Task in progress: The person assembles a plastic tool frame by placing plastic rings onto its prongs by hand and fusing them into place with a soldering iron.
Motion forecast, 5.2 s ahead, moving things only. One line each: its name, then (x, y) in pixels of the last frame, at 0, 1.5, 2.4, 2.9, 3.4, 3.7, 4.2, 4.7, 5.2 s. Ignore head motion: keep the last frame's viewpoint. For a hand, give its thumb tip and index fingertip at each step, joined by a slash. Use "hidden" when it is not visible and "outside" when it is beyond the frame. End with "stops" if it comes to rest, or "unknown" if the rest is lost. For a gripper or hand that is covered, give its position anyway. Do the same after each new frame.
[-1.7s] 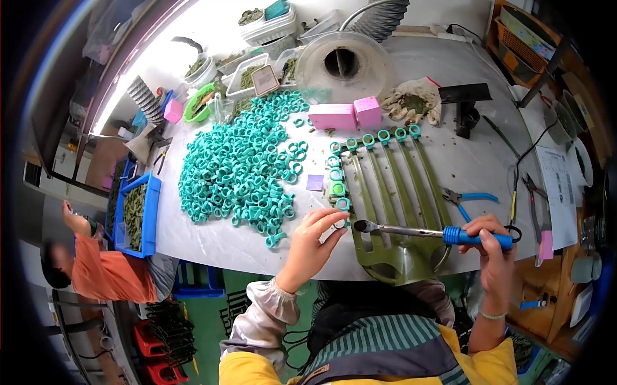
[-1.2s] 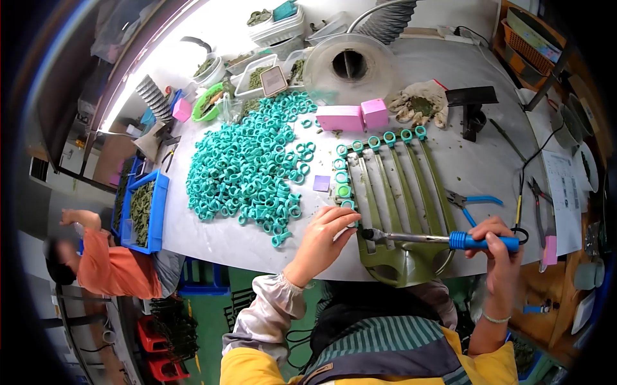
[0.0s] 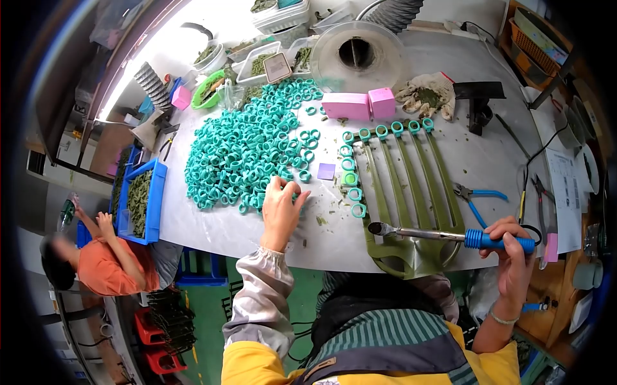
blue-handled soldering iron: (457, 237) (459, 241) (473, 220) (471, 203) (445, 166) (438, 161) (449, 177) stops
left hand: (308, 195)/(297, 194) (365, 239)/(371, 224) (304, 198)/(307, 187) (300, 143)/(293, 143) (362, 152)/(367, 139) (365, 153)/(370, 141) (298, 152)/(289, 148) (366, 165)/(372, 151) (368, 169)/(374, 155)
right hand: (507, 235)/(494, 237) (505, 235)/(493, 237) (524, 219)/(510, 220) (523, 202)/(509, 205) (484, 167)/(472, 169) (474, 162)/(462, 164) (495, 176)/(483, 178) (494, 179)/(482, 181) (491, 180)/(480, 181)

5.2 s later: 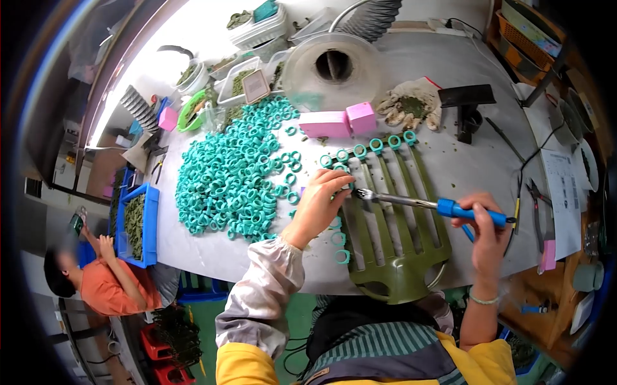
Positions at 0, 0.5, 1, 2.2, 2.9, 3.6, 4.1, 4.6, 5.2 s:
blue-handled soldering iron: (434, 205) (436, 217) (433, 218) (444, 234) (449, 242) (451, 248) (452, 250) (458, 257) (463, 262)
teal plastic ring: hidden (275, 186) (346, 202) stops
teal plastic ring: hidden hidden hidden (334, 219) (352, 214) stops
teal plastic ring: hidden hidden hidden hidden hidden (345, 238) (355, 236) (356, 230) (356, 230)
teal plastic ring: hidden hidden hidden hidden hidden hidden hidden (276, 230) (350, 257)
left hand: (347, 194)/(352, 180) (280, 193)/(276, 182) (348, 211)/(353, 196) (338, 229)/(346, 214) (330, 220)/(336, 205) (346, 251)/(355, 234) (356, 247)/(365, 231) (280, 238)/(278, 225) (348, 268)/(358, 250)
right hand: (477, 205)/(465, 205) (486, 215)/(472, 216) (477, 216)/(464, 218) (492, 231)/(479, 232) (498, 237)/(486, 240) (500, 242)/(487, 244) (501, 243)/(488, 247) (509, 252)/(495, 254) (512, 256)/(499, 259)

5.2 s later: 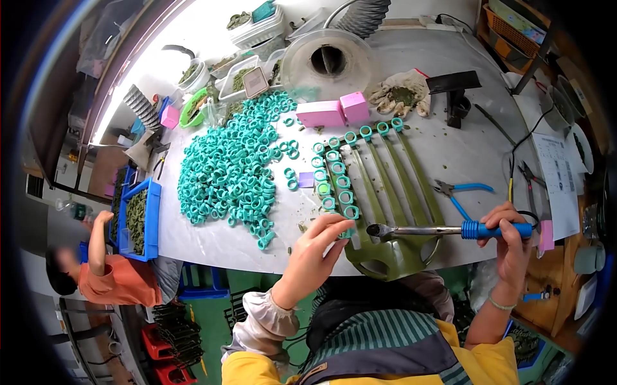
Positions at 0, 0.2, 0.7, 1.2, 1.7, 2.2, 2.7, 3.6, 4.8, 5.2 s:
blue-handled soldering iron: (455, 230) (448, 231) (465, 226) (471, 211) (470, 202) (454, 186) (436, 166) (441, 175) stops
teal plastic ring: (345, 233) (358, 232) (356, 228) (353, 223) stops
teal plastic ring: hidden hidden hidden hidden hidden (322, 166) (357, 146) stops
left hand: (343, 241)/(352, 222) (355, 241)/(364, 225) (366, 244)/(367, 224) (374, 273)/(378, 252) (286, 183)/(295, 169) (323, 175)/(328, 159) (354, 154)/(361, 141) (266, 147)/(261, 143) (296, 145)/(299, 133) (286, 151)/(282, 145)
right hand: (504, 221)/(491, 226) (494, 220)/(482, 225) (513, 216)/(502, 222) (523, 209)/(511, 213) (528, 201)/(514, 205) (509, 186)/(496, 187) (478, 169)/(466, 170) (491, 175)/(478, 178) (498, 178)/(485, 180) (495, 178)/(482, 181)

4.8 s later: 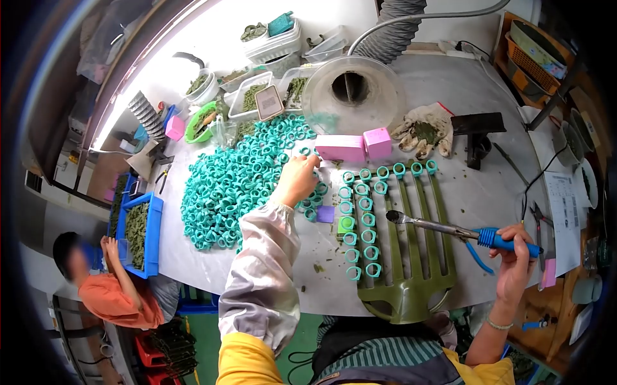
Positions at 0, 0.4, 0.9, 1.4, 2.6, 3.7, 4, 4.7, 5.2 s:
blue-handled soldering iron: (469, 234) (468, 234) (464, 231) (469, 237) (465, 243) (477, 261) (468, 256) (481, 266) (483, 271)
teal plastic ring: hidden hidden hidden hidden hidden (376, 236) (391, 237) stops
teal plastic ring: hidden hidden hidden hidden hidden hidden hidden (307, 208) (341, 232)
left hand: (313, 178)/(317, 166) (302, 186)/(299, 179) (381, 209)/(390, 196) (378, 204)/(384, 188) (386, 228)/(396, 214) (376, 247)/(388, 232) (388, 245)/(400, 231) (311, 209)/(314, 202) (346, 247)/(351, 228)
right hand: (518, 238)/(506, 239) (516, 238)/(503, 239) (503, 233)/(491, 235) (511, 240)/(499, 239) (501, 247)/(490, 249) (519, 260)/(507, 262) (506, 256)/(494, 257) (525, 264)/(512, 266) (528, 269)/(516, 270)

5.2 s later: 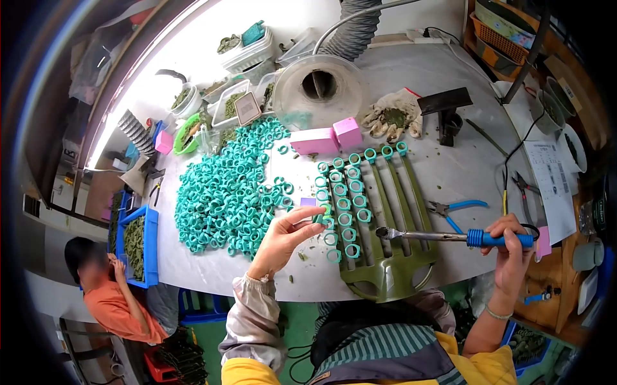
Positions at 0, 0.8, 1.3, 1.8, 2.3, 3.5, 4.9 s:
blue-handled soldering iron: (460, 238) (462, 243) (453, 240) (462, 246) (465, 249) (473, 245) (448, 188)
teal plastic ring: (319, 218) (356, 235) (369, 233) stops
teal plastic ring: hidden hidden hidden hidden (310, 223) (370, 248) (370, 248)
left hand: (320, 228)/(324, 211) (357, 244)/(362, 228) (369, 242)/(377, 226) (292, 215)/(298, 201) (314, 233)/(312, 214) (289, 210)/(287, 198) (367, 173)/(373, 160)
right hand: (508, 231)/(496, 233) (508, 237)/(496, 240) (496, 232)/(485, 236) (510, 237)/(498, 243) (514, 240)/(501, 245) (522, 233)/(510, 239) (486, 189)/(475, 191)

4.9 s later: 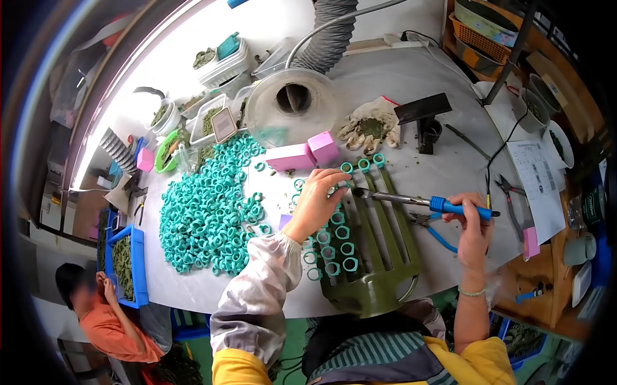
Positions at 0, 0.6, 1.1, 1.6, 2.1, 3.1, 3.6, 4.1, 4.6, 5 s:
blue-handled soldering iron: (426, 202) (433, 207) (438, 213) (441, 216) (439, 213) (438, 217) (438, 226) (444, 228) (434, 225) (448, 236)
teal plastic ring: hidden hidden hidden (260, 190) (314, 205) (349, 196) stops
teal plastic ring: hidden hidden hidden hidden hidden hidden (252, 210) (326, 214) (358, 213) (356, 211)
left hand: (343, 189)/(348, 175) (302, 180)/(302, 170) (243, 193)/(244, 189) (263, 197)/(257, 186) (314, 212)/(319, 205) (350, 204)/(356, 189) (253, 210)/(250, 204) (327, 228)/(329, 209) (357, 221)/(365, 206) (287, 210)/(287, 199)
right hand: (467, 201)/(455, 203) (482, 204)/(469, 209) (493, 210)/(479, 216) (497, 212)/(484, 219) (487, 209)/(473, 214) (484, 214)/(473, 218) (488, 220)/(475, 226) (490, 223)/(478, 227) (475, 221)/(464, 224) (496, 229)/(484, 232)

